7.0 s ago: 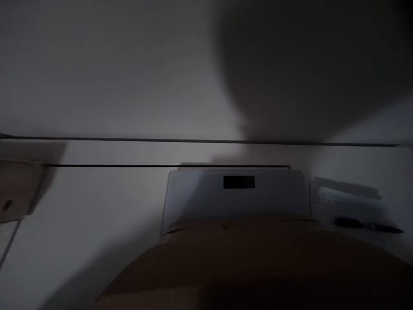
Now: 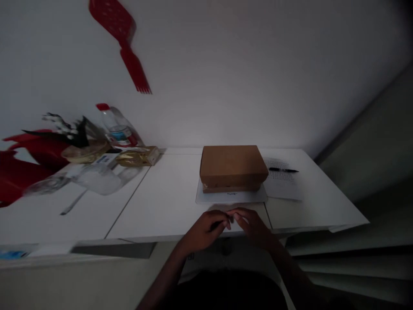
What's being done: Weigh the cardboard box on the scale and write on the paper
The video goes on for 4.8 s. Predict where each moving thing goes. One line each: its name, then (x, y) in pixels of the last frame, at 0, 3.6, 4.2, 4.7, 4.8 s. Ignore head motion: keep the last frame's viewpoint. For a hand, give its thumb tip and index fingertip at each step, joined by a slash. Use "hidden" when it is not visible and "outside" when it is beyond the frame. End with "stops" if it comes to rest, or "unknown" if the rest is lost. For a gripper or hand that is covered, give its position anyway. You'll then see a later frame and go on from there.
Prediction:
brown cardboard box: (232, 167) (154, 182) (165, 181) stops
left hand: (227, 223)/(229, 230) (102, 206)/(102, 191) (110, 201)/(63, 180) (250, 202)/(272, 188) (270, 210)/(290, 202)
right hand: (233, 214)/(224, 214) (176, 173)/(178, 163) (195, 158)/(191, 152) (264, 145)/(258, 154) (276, 153)/(272, 156)

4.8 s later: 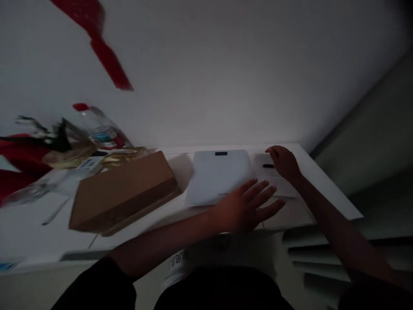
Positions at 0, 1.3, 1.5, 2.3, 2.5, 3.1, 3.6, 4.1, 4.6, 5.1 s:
black pen: (270, 166) (323, 171) (314, 169) (309, 171) (309, 170) (310, 170) (309, 171) (310, 169) (296, 177) (274, 168)
left hand: (261, 212)/(282, 203) (290, 221)/(295, 203) (293, 207)/(294, 195) (294, 203)/(294, 192) (293, 203)/(294, 191) (293, 202)/(293, 191) (293, 202)/(294, 190) (293, 202)/(293, 191) (295, 203)/(297, 194) (284, 246)/(286, 238)
right hand: (269, 150)/(266, 153) (296, 164)/(300, 167) (290, 166)/(293, 172) (288, 169)/(292, 176) (288, 169)/(292, 177) (289, 169)/(293, 176) (289, 169)/(293, 176) (290, 169)/(294, 176) (294, 170)/(290, 163) (281, 169)/(279, 166)

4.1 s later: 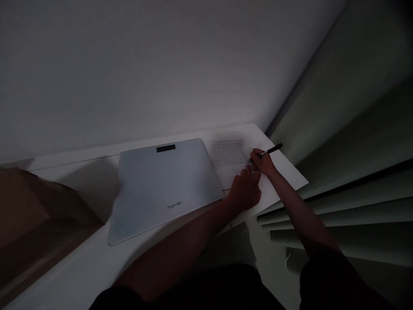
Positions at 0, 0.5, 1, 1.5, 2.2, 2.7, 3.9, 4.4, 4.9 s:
brown cardboard box: (37, 228) (37, 228) (37, 228) (37, 228) (37, 228) (3, 239) outside (37, 195) (136, 164)
black pen: (268, 152) (256, 162) (233, 155) stops
left hand: (256, 187)/(255, 175) (257, 188)/(258, 178) (252, 238)/(254, 229) (216, 277)/(216, 269) unknown
right hand: (250, 153)/(254, 159) (253, 154)/(249, 146) (241, 155)/(240, 151) (239, 153)/(237, 146) (23, 201)/(43, 177) (11, 211)/(38, 192) outside (20, 207)/(59, 167) (151, 167)/(162, 147)

